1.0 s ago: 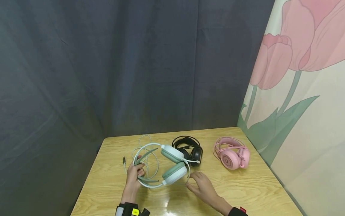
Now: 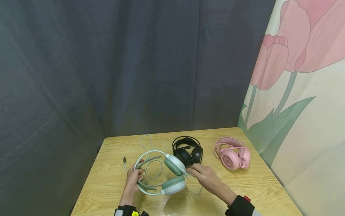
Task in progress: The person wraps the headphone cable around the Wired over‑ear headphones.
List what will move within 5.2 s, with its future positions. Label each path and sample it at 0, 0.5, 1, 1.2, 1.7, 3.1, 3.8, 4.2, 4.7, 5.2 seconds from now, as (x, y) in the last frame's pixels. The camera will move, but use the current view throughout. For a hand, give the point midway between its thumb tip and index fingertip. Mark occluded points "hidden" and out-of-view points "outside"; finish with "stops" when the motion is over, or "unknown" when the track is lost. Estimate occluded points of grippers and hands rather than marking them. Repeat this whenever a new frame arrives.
mint green wired headphones: (165, 173) (167, 180) (169, 181) (169, 181) (168, 183) (171, 182) (166, 177) (171, 176) (168, 166) (168, 162)
left hand: (148, 165) (153, 167) (156, 168) (157, 168) (156, 168) (154, 166) (146, 162) (151, 161) (149, 157) (148, 155)
right hand: (193, 171) (191, 175) (181, 177) (177, 174) (178, 169) (188, 156) (197, 158) (186, 158) unknown

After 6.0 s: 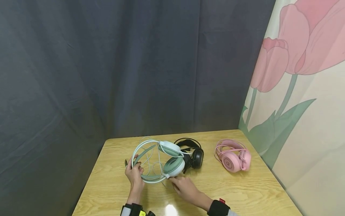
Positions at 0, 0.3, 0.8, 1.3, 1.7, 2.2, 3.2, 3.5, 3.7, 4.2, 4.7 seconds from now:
mint green wired headphones: (163, 160) (160, 163) (152, 165) (155, 172) (158, 173) (162, 178) (170, 184) (169, 186) (168, 186) (164, 187) (168, 185)
left hand: (142, 159) (140, 161) (132, 163) (136, 165) (141, 166) (146, 169) (156, 169) (155, 170) (153, 169) (147, 170) (149, 168)
right hand: (175, 183) (177, 184) (185, 183) (189, 176) (188, 175) (186, 178) (182, 168) (184, 167) (187, 165) (193, 166) (188, 169)

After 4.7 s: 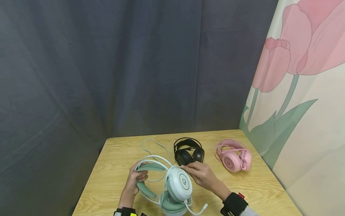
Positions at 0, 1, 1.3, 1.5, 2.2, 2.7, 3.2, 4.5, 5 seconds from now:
mint green wired headphones: (169, 185) (167, 174) (168, 169) (168, 167) (168, 159) (162, 159) (157, 162) (156, 169) (157, 176)
left hand: (150, 168) (147, 162) (146, 160) (147, 159) (148, 155) (141, 156) (136, 159) (137, 163) (140, 167)
right hand: (189, 170) (188, 177) unknown

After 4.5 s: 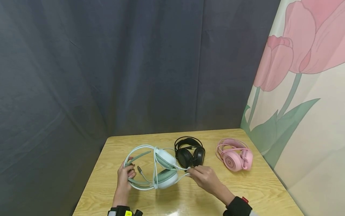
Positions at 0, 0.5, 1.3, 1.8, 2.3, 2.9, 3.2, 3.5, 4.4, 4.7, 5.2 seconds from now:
mint green wired headphones: (156, 167) (158, 175) (166, 187) (165, 188) (166, 182) (172, 178) (174, 177) (174, 172) (167, 156) (163, 160) (156, 169)
left hand: (138, 161) (141, 165) (153, 169) (149, 169) (147, 167) (152, 162) (153, 161) (153, 158) (146, 153) (141, 157) (137, 162)
right hand: (191, 175) (184, 186) (184, 169) (179, 173) (184, 159) (187, 161) (188, 163) unknown

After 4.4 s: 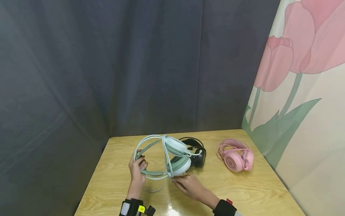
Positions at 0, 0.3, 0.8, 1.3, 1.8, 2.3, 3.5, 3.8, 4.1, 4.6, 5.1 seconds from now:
mint green wired headphones: (168, 156) (163, 159) (157, 169) (160, 175) (170, 187) (170, 185) (171, 164) (173, 157) (172, 154) (166, 156) (159, 164)
left hand: (147, 153) (142, 156) (138, 162) (144, 164) (157, 168) (156, 166) (149, 153) (150, 150) (148, 149) (145, 153) (139, 161)
right hand: (176, 182) (180, 182) (190, 180) (193, 174) (185, 176) (186, 164) unknown

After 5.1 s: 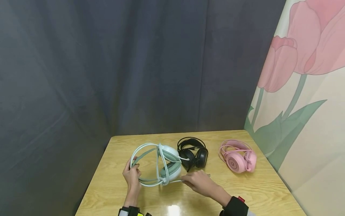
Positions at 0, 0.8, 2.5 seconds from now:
mint green wired headphones: (161, 164) (173, 183) (159, 173)
left hand: (141, 160) (160, 165) unknown
right hand: (185, 182) (179, 177) (175, 163)

